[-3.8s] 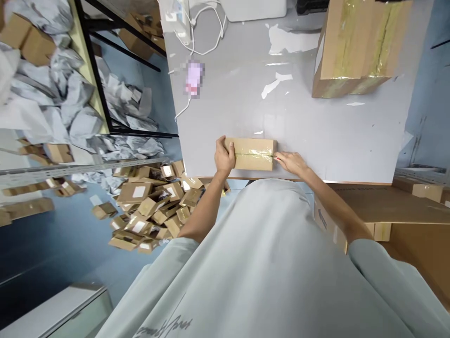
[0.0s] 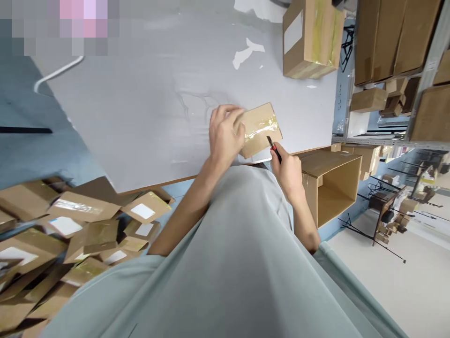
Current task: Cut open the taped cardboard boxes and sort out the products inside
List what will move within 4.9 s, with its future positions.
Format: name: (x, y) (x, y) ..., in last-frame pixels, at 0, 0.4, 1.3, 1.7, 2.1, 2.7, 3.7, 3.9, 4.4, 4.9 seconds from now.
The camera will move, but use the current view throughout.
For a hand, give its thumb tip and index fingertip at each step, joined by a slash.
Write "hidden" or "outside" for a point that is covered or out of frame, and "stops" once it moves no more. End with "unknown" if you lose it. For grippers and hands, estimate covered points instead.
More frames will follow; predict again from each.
small taped cardboard box: (257, 131) (254, 125) (251, 124) (252, 124) (253, 127) (252, 126) (254, 130) (255, 132) (237, 135) (251, 129)
red and black utility knife: (274, 148) (285, 127) (280, 123) (280, 127) (283, 130) (279, 124) (288, 129) (278, 133) (264, 132) (284, 126)
left hand: (246, 122)/(248, 112) (279, 127)/(278, 115) (274, 127)/(277, 115) (278, 128)/(278, 114) (277, 131)/(278, 120) (274, 127)/(276, 120) (266, 128)/(264, 119) (257, 132)/(240, 115) (216, 139)/(191, 124) (223, 122)/(222, 124)
right hand: (273, 151)/(271, 145) (285, 128)/(281, 123) (279, 124)/(277, 122) (281, 130)/(279, 130) (283, 132)/(281, 130) (280, 126)/(278, 127) (284, 128)/(281, 134) (272, 126)/(273, 131) (255, 123)/(255, 129) (281, 126)/(275, 124)

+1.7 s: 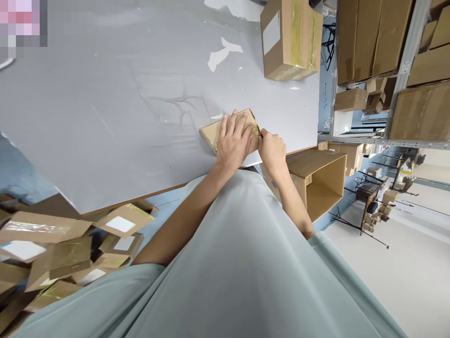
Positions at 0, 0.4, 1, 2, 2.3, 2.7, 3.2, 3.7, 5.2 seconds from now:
small taped cardboard box: (230, 133) (232, 136) (231, 135) (234, 140) (234, 141) (217, 144) (232, 136) (239, 135) (239, 135)
red and black utility knife: (261, 135) (264, 138) (260, 132) (271, 135) (263, 138) (247, 138) (267, 132) (247, 138) (247, 138)
left hand: (258, 137)/(258, 122) (257, 139)/(259, 128) (255, 136)/(257, 128) (246, 137)/(244, 127) (237, 141)/(217, 124) (191, 152)/(161, 137) (200, 130)/(200, 131) (221, 148)/(208, 125) (223, 148)/(211, 126)
right hand: (262, 138)/(261, 137) (263, 141)/(262, 138) (261, 135)/(259, 134) (266, 135)/(264, 141) (256, 131)/(257, 136) (237, 128)/(238, 134) (264, 132)/(258, 130) (245, 139)/(243, 138) (226, 142)/(220, 139)

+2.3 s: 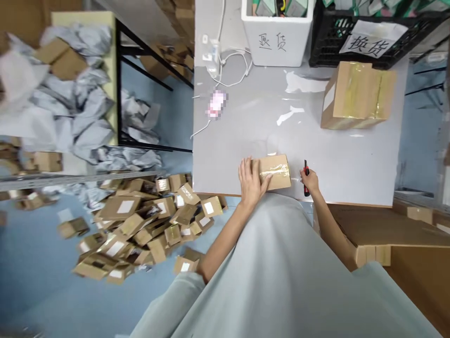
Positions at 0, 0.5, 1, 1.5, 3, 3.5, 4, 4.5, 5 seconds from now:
small taped cardboard box: (269, 174) (260, 173) (275, 169) (277, 170) (278, 170) (278, 169) (280, 169) (282, 170) (267, 170)
red and black utility knife: (306, 177) (292, 173) (306, 172) (280, 174) (280, 174) (320, 172) (329, 173) (335, 175) (323, 176)
left hand: (271, 174)/(261, 159) (239, 175)/(230, 162) (255, 161)/(257, 162) (261, 177)/(259, 159) (262, 177)/(262, 160) (261, 174)/(259, 160) (267, 162)/(258, 159) (269, 162)/(260, 159) (247, 160)/(242, 159)
right hand: (301, 169)/(301, 174) (285, 164)/(285, 169) (301, 172)/(300, 168) (277, 174)/(279, 173) (262, 173)/(262, 170) (305, 172)/(302, 173) (316, 173)/(307, 172) (321, 175)/(311, 173) (319, 172)/(317, 170)

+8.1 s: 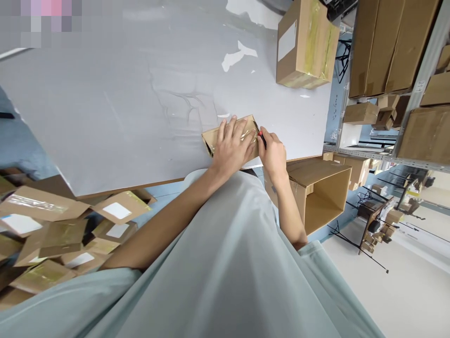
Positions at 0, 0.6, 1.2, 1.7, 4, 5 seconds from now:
small taped cardboard box: (232, 140) (230, 137) (233, 141) (256, 139) (231, 142) (249, 133)
red and black utility knife: (262, 137) (263, 141) (263, 143) (273, 150) (277, 138) (291, 142)
left hand: (257, 145)/(257, 130) (260, 145)/(261, 135) (259, 146)/(261, 133) (256, 144)/(256, 135) (205, 143)/(214, 133) (236, 160)/(236, 152)
right hand: (261, 137)/(257, 127) (265, 142)/(263, 139) (266, 149)/(265, 145) (270, 155)/(267, 151) (267, 137)/(261, 134) (245, 137)/(239, 117)

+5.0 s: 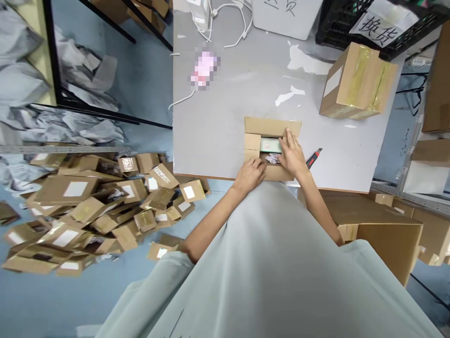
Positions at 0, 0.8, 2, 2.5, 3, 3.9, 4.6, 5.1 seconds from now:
small taped cardboard box: (271, 149) (269, 156) (267, 161) stops
green and pink product box: (271, 146) (271, 146) (279, 144) (267, 120) (270, 141) (259, 148) (264, 154) (264, 150)
left hand: (264, 173)/(267, 167) (257, 162)/(257, 150) (272, 165)/(264, 141) (261, 157)/(264, 139) (254, 179)/(263, 171) (249, 144)/(244, 134) (239, 117)/(251, 109) (247, 122)/(244, 103)
right hand: (277, 155)/(276, 138) (296, 163)/(289, 157) (284, 150)/(285, 136) (315, 81)/(335, 48) (288, 92)/(288, 72) (275, 153)/(265, 149) (281, 177)/(265, 187) (285, 167)/(256, 185)

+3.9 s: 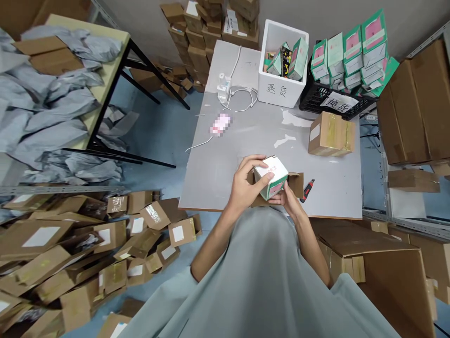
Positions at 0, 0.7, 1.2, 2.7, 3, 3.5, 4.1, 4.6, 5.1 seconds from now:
green and pink product box: (271, 177) (276, 181) (276, 179) (274, 180) (267, 180) (265, 175) (270, 171) (295, 161) (296, 125)
left hand: (273, 173)/(266, 167) (263, 158)/(268, 152) (267, 160)/(262, 148) (258, 156)/(260, 154) (261, 157)/(257, 155) (255, 156)/(255, 164) (256, 154)/(252, 159) (295, 149)/(278, 134) (301, 139)/(286, 132)
right hand: (282, 181)/(272, 180) (289, 199)/(275, 210) (291, 191)/(269, 208) (286, 190)/(270, 206) (280, 197)/(266, 198) (275, 195)/(274, 181) (284, 190)/(282, 178) (307, 178)/(301, 174) (301, 139)/(298, 140)

